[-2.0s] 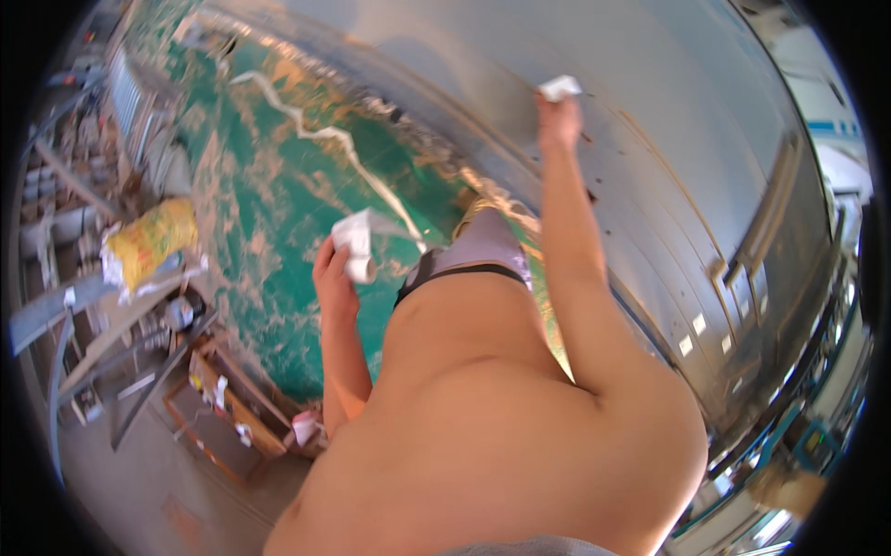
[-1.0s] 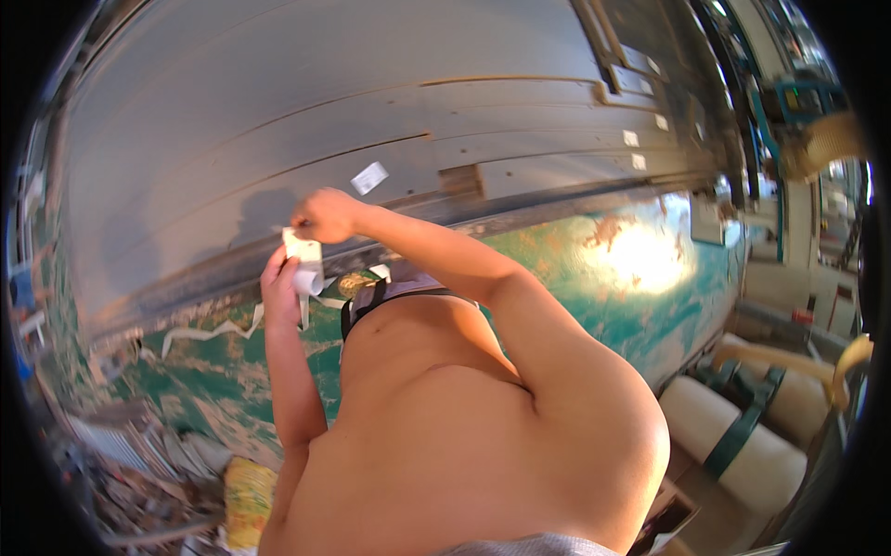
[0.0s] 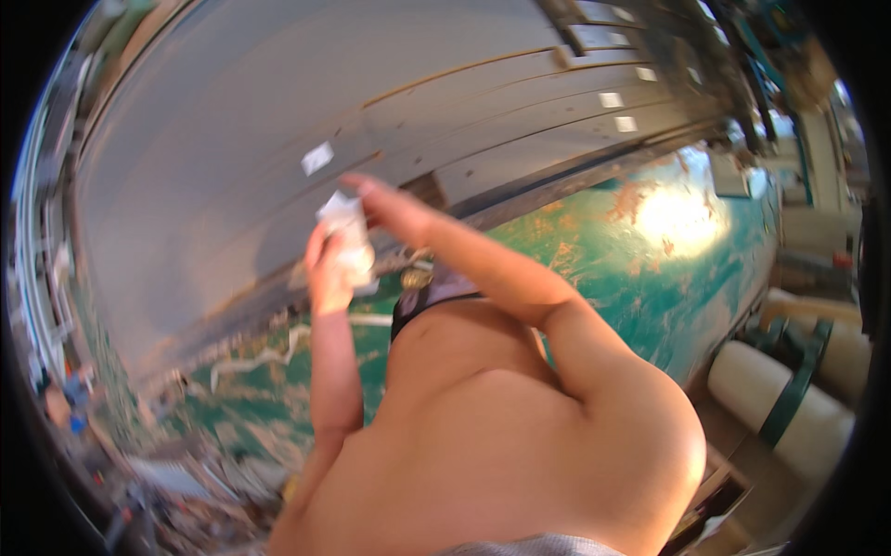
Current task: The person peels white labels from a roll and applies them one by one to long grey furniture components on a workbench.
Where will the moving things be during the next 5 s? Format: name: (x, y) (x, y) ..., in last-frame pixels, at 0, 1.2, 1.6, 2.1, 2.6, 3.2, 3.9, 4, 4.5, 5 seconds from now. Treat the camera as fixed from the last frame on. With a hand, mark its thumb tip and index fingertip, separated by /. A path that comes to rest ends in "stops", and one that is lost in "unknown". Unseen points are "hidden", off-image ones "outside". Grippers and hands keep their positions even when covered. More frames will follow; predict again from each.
roll of white labels: (349, 250) (595, 182) (611, 191) (630, 193) (627, 145) (615, 132) (630, 136) (623, 138) (620, 144) (615, 138)
white printed label: hidden (597, 86) (614, 99) (645, 130) (627, 88) (626, 75) (625, 62) (625, 60) outside (627, 9)
left hand: (340, 234)/(336, 216) (575, 185)/(571, 164) (598, 178)/(571, 156) (620, 178)/(604, 162) (600, 127)/(595, 126) (601, 115)/(595, 113) (609, 126)/(602, 123) (609, 126)/(602, 122) (607, 131)/(603, 127) (602, 125)/(598, 120)
right hand: (364, 186)/(343, 184) (599, 89)/(566, 76) (604, 135)/(584, 86) (624, 158)/(609, 113) (619, 111)/(604, 75) (609, 71)/(607, 70) (618, 103)/(614, 103) (607, 75)/(605, 77) (611, 4)/(611, 4) (619, 19)/(614, 11)

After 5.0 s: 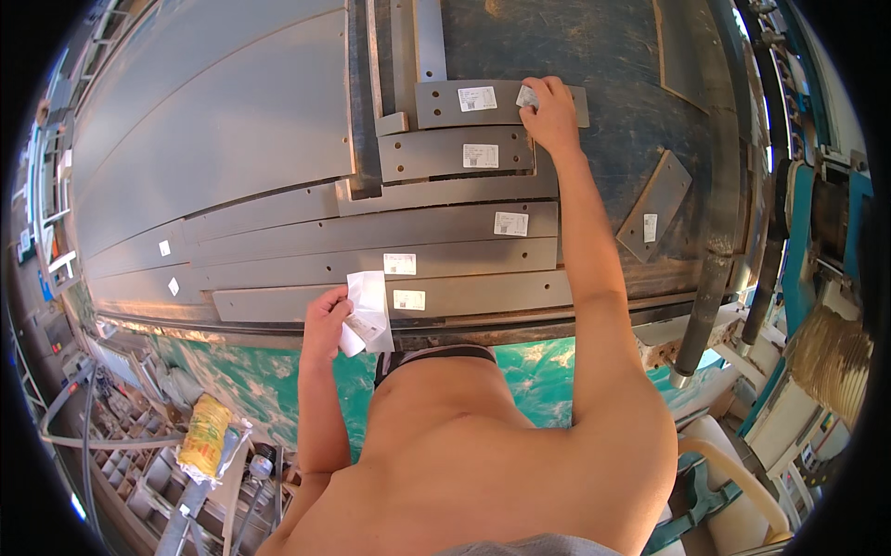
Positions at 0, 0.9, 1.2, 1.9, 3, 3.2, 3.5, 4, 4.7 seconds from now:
roll of white labels: (361, 322) (353, 327) (352, 327) (359, 327) (326, 413) (295, 391) (295, 388) (343, 367) (464, 289)
white printed label: (528, 97) (529, 98) (527, 99) (559, 85) (296, 196) (264, 218) stops
white printed label: hidden hidden hidden hidden hidden hidden hidden (314, 304) (667, 56)
left hand: (349, 303)/(357, 291) (340, 310)/(348, 298) (339, 309)/(346, 297) (347, 316)/(353, 303) (314, 411)/(311, 400) (284, 390)/(277, 378) (280, 369)/(273, 353) (339, 353)/(343, 341) (457, 274)/(460, 260)
right hand: (535, 104)/(531, 88) (538, 104)/(529, 89) (539, 102)/(528, 87) (567, 91)/(567, 81) (273, 226)/(257, 210) (278, 248)/(281, 216) (267, 370)/(262, 347) (332, 304)/(329, 270) (659, 60)/(666, 62)

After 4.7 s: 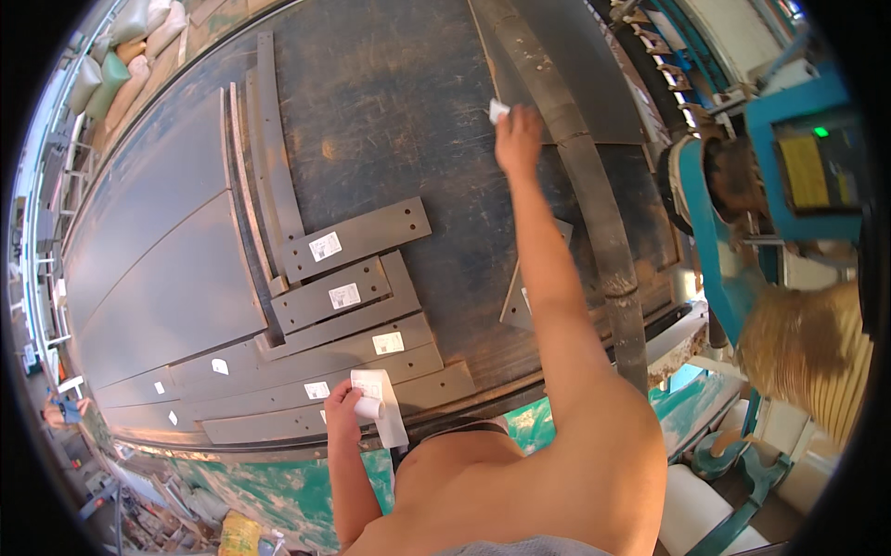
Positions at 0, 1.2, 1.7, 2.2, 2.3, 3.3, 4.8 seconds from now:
roll of white labels: (369, 402) (330, 475) (312, 545) (267, 495) (253, 483) (203, 420) (204, 414)
white printed label: (498, 111) (525, 121) stops
white printed label: (368, 384) (311, 475) (289, 551) (248, 486) (210, 447) (290, 160) (316, 166)
left hand: (358, 391)/(361, 379) (317, 475)/(310, 461) (308, 538)/(303, 530) (266, 497)/(259, 487) (249, 487)/(244, 478) (195, 413)/(196, 403) (197, 407)/(197, 397)
right hand: (492, 120)/(506, 114) (305, 472)/(296, 459) (275, 547)/(277, 541) (247, 480)/(247, 474) (218, 439)/(218, 433) (297, 166)/(303, 166) (320, 164)/(331, 158)

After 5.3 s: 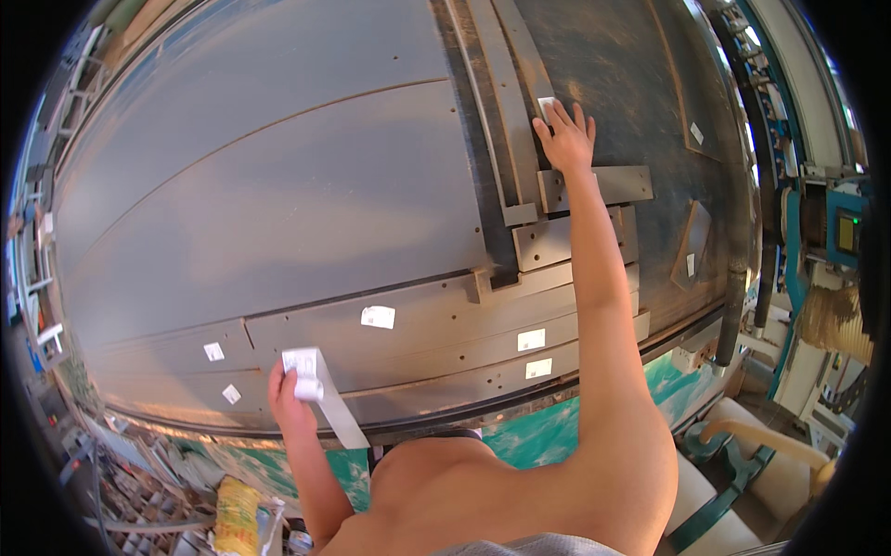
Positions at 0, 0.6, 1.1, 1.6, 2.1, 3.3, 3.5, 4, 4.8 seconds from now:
roll of white labels: (306, 382) (356, 344) (374, 338) (348, 330) (347, 341) (340, 336) (344, 338) (340, 393) (328, 385)
white printed label: (299, 363) (329, 303) (486, 115) (538, 76) (545, 97) (510, 116) stops
white printed label: hidden hidden (377, 315) (346, 303) (345, 314) (334, 309) (334, 304) (333, 369) (379, 217)
left hand: (290, 371)/(284, 355) (338, 325)/(341, 306) (365, 321)/(369, 304) (337, 315)/(342, 300) (336, 324)/(341, 314) (325, 323)/(324, 306) (327, 323)/(324, 304) (327, 375)/(323, 355) (299, 366)/(294, 348)
right hand: (539, 123)/(552, 106) (345, 285)/(341, 257) (493, 128)/(481, 123) (545, 77)/(535, 72) (549, 101)/(549, 99) (495, 131)/(511, 121) (420, 219)/(419, 197) (328, 359)/(330, 348) (307, 351)/(295, 323)

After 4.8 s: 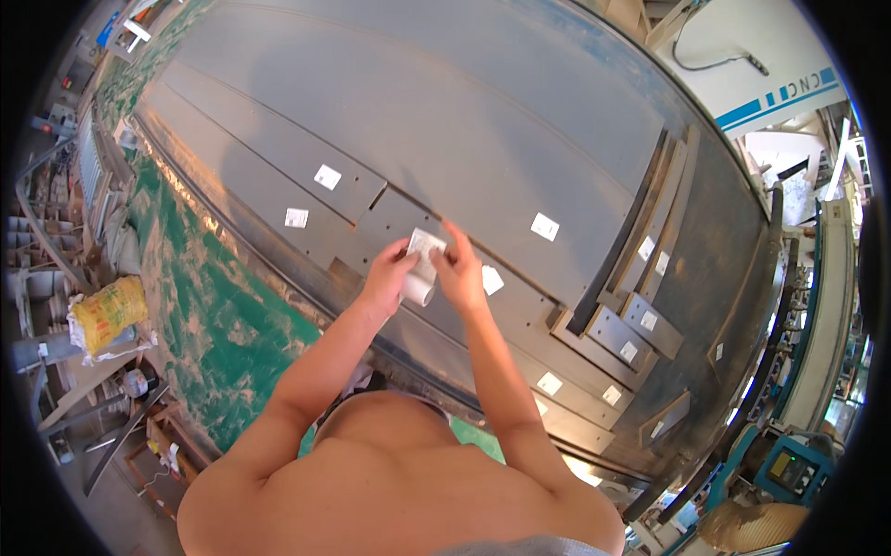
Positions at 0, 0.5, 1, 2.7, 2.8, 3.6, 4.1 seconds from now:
roll of white labels: (419, 282) (438, 260) (414, 281) (406, 292) (406, 291) (410, 289) (418, 285)
white printed label: (426, 249) (448, 224) (590, 127) (539, 226) (540, 224) (613, 120) hidden
left hand: (417, 250)/(421, 236) (438, 243)/(442, 226) (414, 265)/(419, 250) (405, 278)/(408, 264) (405, 277)/(408, 263) (405, 278)/(406, 264) (413, 275)/(414, 261)
right hand: (441, 246)/(450, 223) (454, 220)/(456, 213) (602, 125)/(597, 123) (546, 226)/(543, 217) (547, 225)/(543, 217) (622, 113)/(617, 113) (574, 131)/(595, 117)

